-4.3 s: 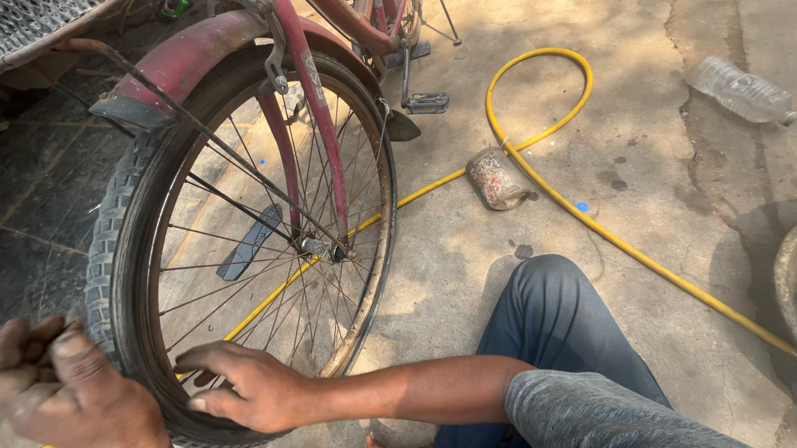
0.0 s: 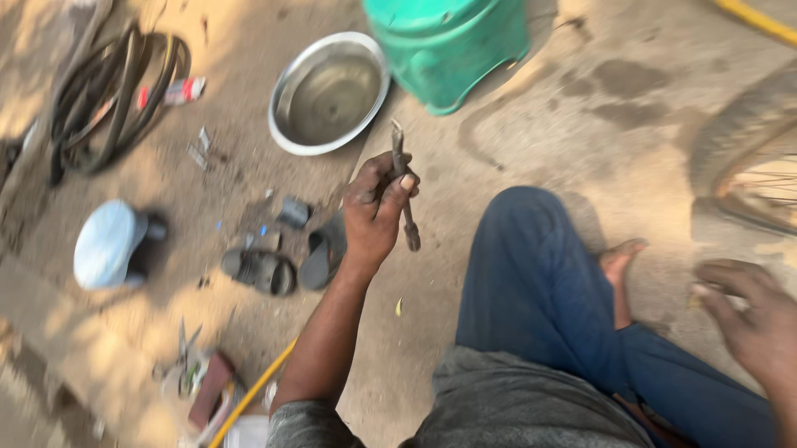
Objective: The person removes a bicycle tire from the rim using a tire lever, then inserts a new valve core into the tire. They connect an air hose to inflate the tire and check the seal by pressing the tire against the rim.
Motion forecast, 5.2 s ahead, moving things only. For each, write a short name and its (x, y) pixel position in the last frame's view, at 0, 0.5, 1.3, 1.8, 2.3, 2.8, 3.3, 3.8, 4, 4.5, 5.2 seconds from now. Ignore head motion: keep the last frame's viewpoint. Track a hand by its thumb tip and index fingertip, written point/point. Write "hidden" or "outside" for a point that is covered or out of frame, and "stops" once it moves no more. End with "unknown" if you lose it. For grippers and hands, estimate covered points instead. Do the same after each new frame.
long flat screwdriver used as tire lever: (403, 187) (780, 275) outside outside (558, 189) (594, 132) outside outside outside outside (737, 260)
bicycle front wheel with black tire: (753, 162) (753, 162) outside outside outside outside outside outside outside outside outside
left hand: (409, 182)/(404, 163) outside outside outside outside outside outside outside outside outside outside
right hand: (697, 284)/(703, 249) (724, 337)/(706, 317) outside outside (519, 206)/(498, 201) (565, 145)/(561, 143) outside outside outside outside (731, 258)/(704, 237)

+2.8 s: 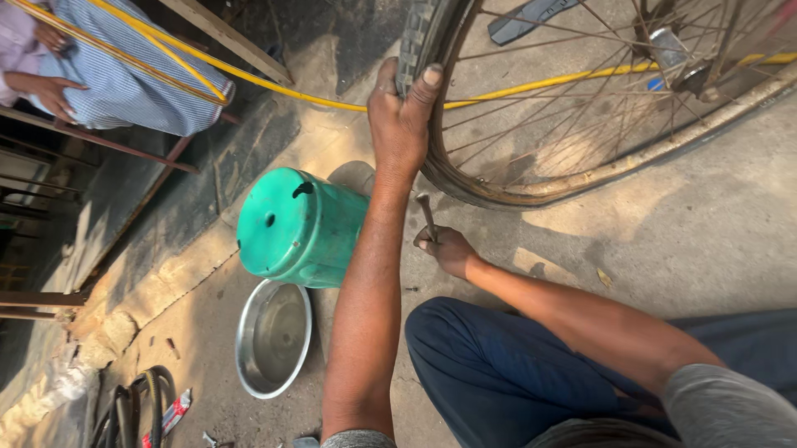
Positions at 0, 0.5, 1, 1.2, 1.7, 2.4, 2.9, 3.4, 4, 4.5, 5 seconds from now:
long flat screwdriver used as tire lever: (430, 224) (615, 171) (598, 156) (597, 149) (585, 146) (529, 244) (478, 235) (445, 201) (520, 217) (666, 165) (629, 104)
bicycle front wheel with black tire: (592, 85) (600, 83) (602, 72) (603, 74) (604, 73) (607, 63) (609, 67) (605, 71) (616, 82) (635, 66) (624, 70)
left hand: (439, 72)/(426, 77) (437, 120)/(417, 106) (443, 128)/(430, 114) (446, 127)/(434, 112) (443, 125)/(430, 110) (434, 90)/(433, 89) (427, 80)/(430, 83) (428, 88)/(436, 91) (428, 106)/(422, 89) (469, 141)/(463, 132) (467, 140)/(469, 131)
right hand: (420, 244)/(419, 244) (628, 190)/(637, 178) (629, 160)/(617, 146) (624, 154)/(612, 143) (600, 148)/(594, 137) (520, 247)/(507, 244) (473, 249)/(467, 233) (426, 217)/(426, 219) (519, 234)/(520, 235) (656, 175)/(677, 171) (638, 132)/(638, 127)

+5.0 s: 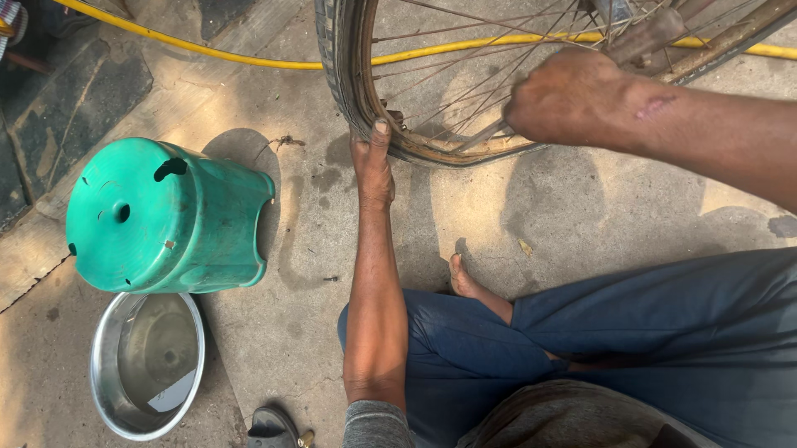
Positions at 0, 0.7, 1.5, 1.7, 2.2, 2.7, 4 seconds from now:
long flat screwdriver used as tire lever: (554, 95) (520, 238) (422, 258) (425, 256) (483, 272) (615, 219) (540, 114)
bicycle front wheel with black tire: (529, 52) (549, 65) (535, 52) (540, 45) (543, 68) (570, 9) (537, 50)
left hand: (386, 126)/(383, 113) (392, 127)/(395, 115) (394, 139)/(400, 115) (395, 144)/(405, 119) (399, 146)/(397, 116) (395, 141)/(388, 116) (385, 140)/(369, 110)
right hand: (562, 124)/(562, 119) (500, 234)/(499, 231) (410, 241)/(404, 242) (412, 242)/(404, 242) (472, 259)/(466, 260) (581, 214)/(583, 222) (518, 123)/(495, 118)

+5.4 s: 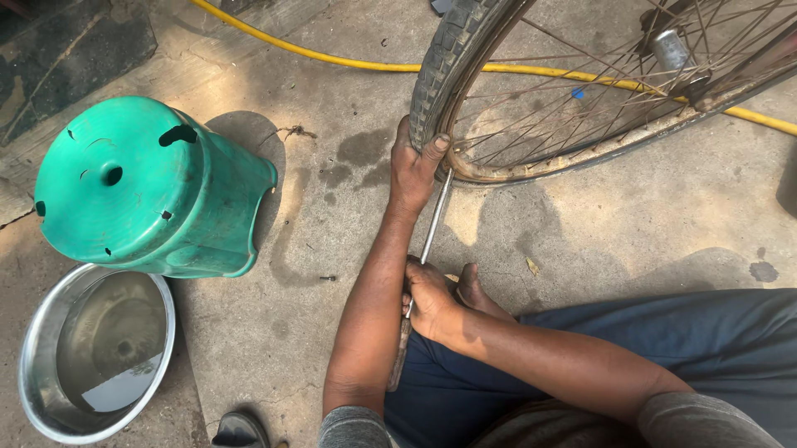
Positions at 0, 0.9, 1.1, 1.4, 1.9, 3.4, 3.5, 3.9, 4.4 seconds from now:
long flat screwdriver used as tire lever: (418, 274) (586, 306) (592, 308) (599, 306) (557, 285) (548, 290) stops
bicycle front wheel with black tire: (604, 72) (506, 92) (514, 50) (525, 25) (504, 120) (556, 52) stops
left hand: (444, 137)/(432, 115) (434, 156)/(425, 120) (428, 166)/(412, 134) (420, 163)/(396, 143) (460, 182)/(423, 153) unknown
right hand: (398, 262)/(392, 267) (557, 306)/(561, 296) (560, 310)/(561, 293) (563, 311)/(561, 291) (560, 298)/(559, 277) (561, 269)/(563, 253) (566, 265)/(569, 248) (575, 256)/(589, 241) (592, 266)/(598, 248)

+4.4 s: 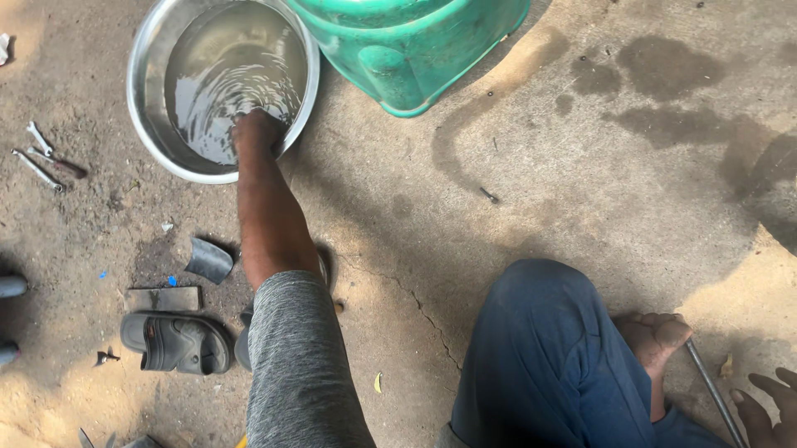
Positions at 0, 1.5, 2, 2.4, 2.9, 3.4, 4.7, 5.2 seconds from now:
small metal valve core: hidden hidden hidden hidden hidden (638, 203) (741, 329) (717, 284)
left hand: (274, 133)/(264, 128) (323, 153)/(326, 151) (469, 213)/(472, 202) (462, 217)/(465, 203) (461, 207)/(450, 195) (651, 212)/(654, 203) (745, 308)/(757, 323) (729, 267)/(744, 257)
right hand: (727, 383)/(752, 374) (711, 392)/(732, 373) (687, 366)/(714, 351) (676, 373)/(699, 360) (676, 378)/(704, 365) (714, 380)/(726, 350) (738, 379)/(759, 368) outside

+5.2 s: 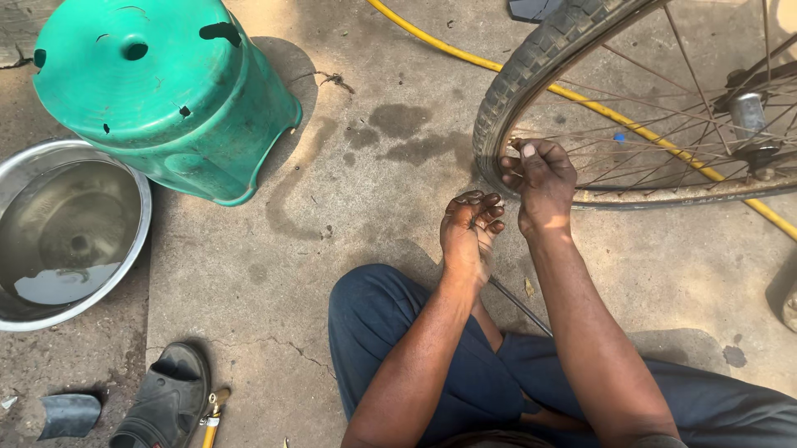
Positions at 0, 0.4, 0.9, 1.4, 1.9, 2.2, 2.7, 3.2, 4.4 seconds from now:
small metal valve core: (474, 217) (477, 211) (476, 200) (487, 201) (488, 200) (489, 201) (488, 201) (489, 205) (530, 143)
small metal valve nut: (518, 146) (513, 140) (512, 138) (512, 138) (510, 136) (510, 135) (510, 135) (510, 135) (505, 127)
left hand: (471, 203)/(477, 195) (472, 199)/(478, 194) (478, 200)/(481, 196) (489, 202)/(493, 198) (490, 201)/(493, 198) (490, 202)/(493, 198) (490, 204)/(489, 194) (486, 206)/(490, 192) (468, 176)/(460, 161)
right hand: (528, 148)/(525, 149) (519, 138)/(517, 134) (515, 138)/(517, 132) (517, 136)/(518, 135) (553, 139)/(520, 141) (554, 132)/(519, 146) (557, 131)/(524, 141) (538, 130)/(517, 146) (545, 146)/(541, 144)

